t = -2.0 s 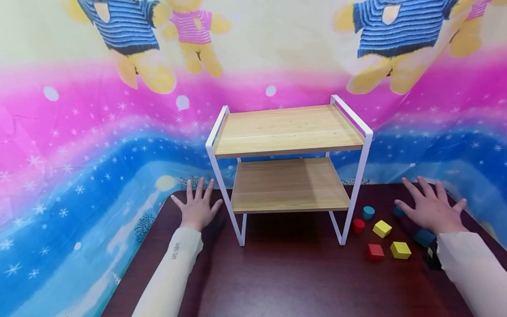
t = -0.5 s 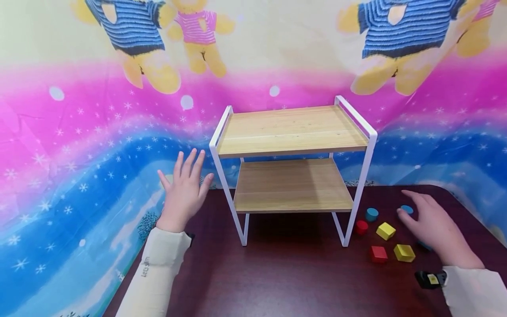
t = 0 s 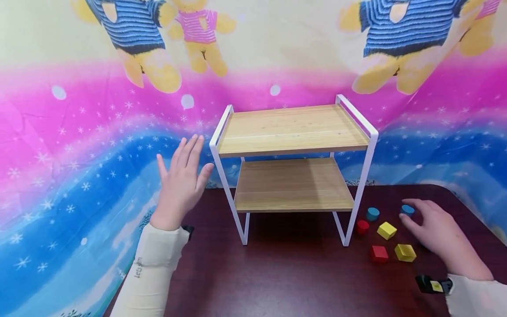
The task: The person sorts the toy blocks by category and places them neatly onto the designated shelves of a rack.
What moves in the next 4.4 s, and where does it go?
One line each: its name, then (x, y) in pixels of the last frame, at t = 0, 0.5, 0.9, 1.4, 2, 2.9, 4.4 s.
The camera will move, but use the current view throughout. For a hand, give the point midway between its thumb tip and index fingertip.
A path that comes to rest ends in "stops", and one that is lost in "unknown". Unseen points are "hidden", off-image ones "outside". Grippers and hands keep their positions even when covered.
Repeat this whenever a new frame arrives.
yellow cube block: (406, 253) (406, 253) (406, 253) (406, 253) (406, 253) (405, 250) (404, 239)
left hand: (210, 151) (217, 142) (223, 143) unknown
right hand: (405, 211) (401, 217) (398, 227) (405, 242) (412, 249) (411, 251) (410, 239)

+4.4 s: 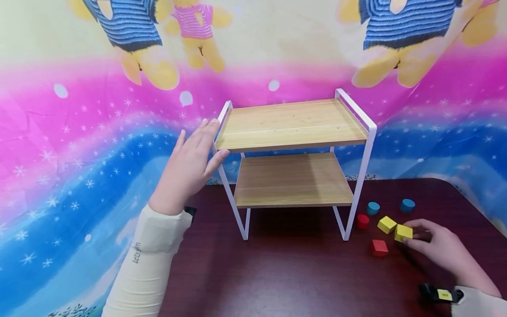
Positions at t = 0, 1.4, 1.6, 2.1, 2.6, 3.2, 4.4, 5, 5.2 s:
yellow cube block: (403, 233) (400, 216) (399, 214) (395, 210) (390, 209) (383, 206) (362, 196) (347, 187) (343, 185)
right hand: (409, 234) (405, 215) (405, 213) (403, 208) (397, 206) (391, 205) (368, 195) (354, 187) (349, 184)

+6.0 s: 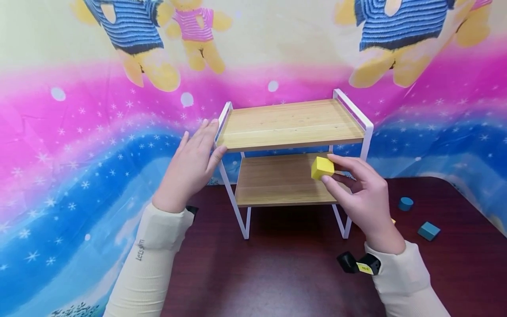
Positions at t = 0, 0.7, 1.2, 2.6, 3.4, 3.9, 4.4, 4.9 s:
yellow cube block: (322, 168) (307, 159) (298, 151) (271, 128) (250, 124) (238, 126) (232, 130) (229, 135)
right hand: (330, 167) (313, 159) (305, 150) (276, 125) (254, 121) (243, 124) (238, 128) (234, 133)

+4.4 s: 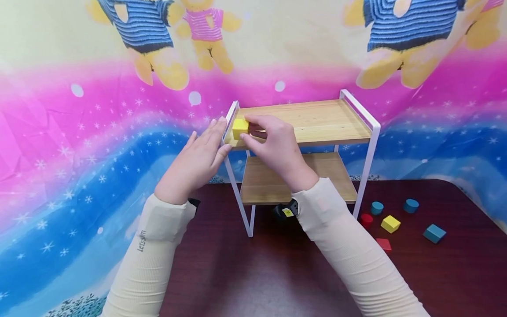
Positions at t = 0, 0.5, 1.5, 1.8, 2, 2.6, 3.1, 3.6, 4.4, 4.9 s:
right hand: (245, 127) (241, 131) (242, 133) (243, 132) (244, 131) (249, 132) (260, 136) (276, 150) (320, 186) (348, 196)

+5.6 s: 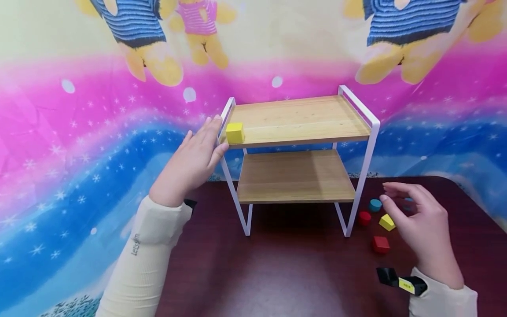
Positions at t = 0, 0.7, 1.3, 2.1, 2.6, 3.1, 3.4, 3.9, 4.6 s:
red cube block: (381, 245) (381, 245) (381, 245) (378, 240) (379, 240) (377, 237) (378, 234) (376, 231) (374, 222)
right hand: (387, 191) (385, 218) (385, 234) (383, 243) (383, 243) (383, 240) (383, 235) (382, 232) (377, 224)

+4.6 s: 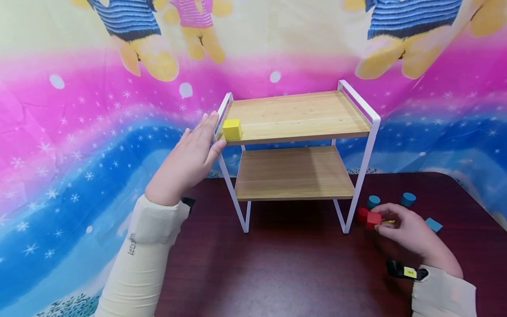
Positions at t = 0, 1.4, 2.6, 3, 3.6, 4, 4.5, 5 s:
red cube block: (374, 220) (375, 210) (375, 203) (373, 199) (365, 194) (356, 192) (348, 187) (339, 179)
right hand: (377, 222) (379, 211) (378, 203) (377, 199) (371, 192) (363, 190) (356, 187) (347, 179)

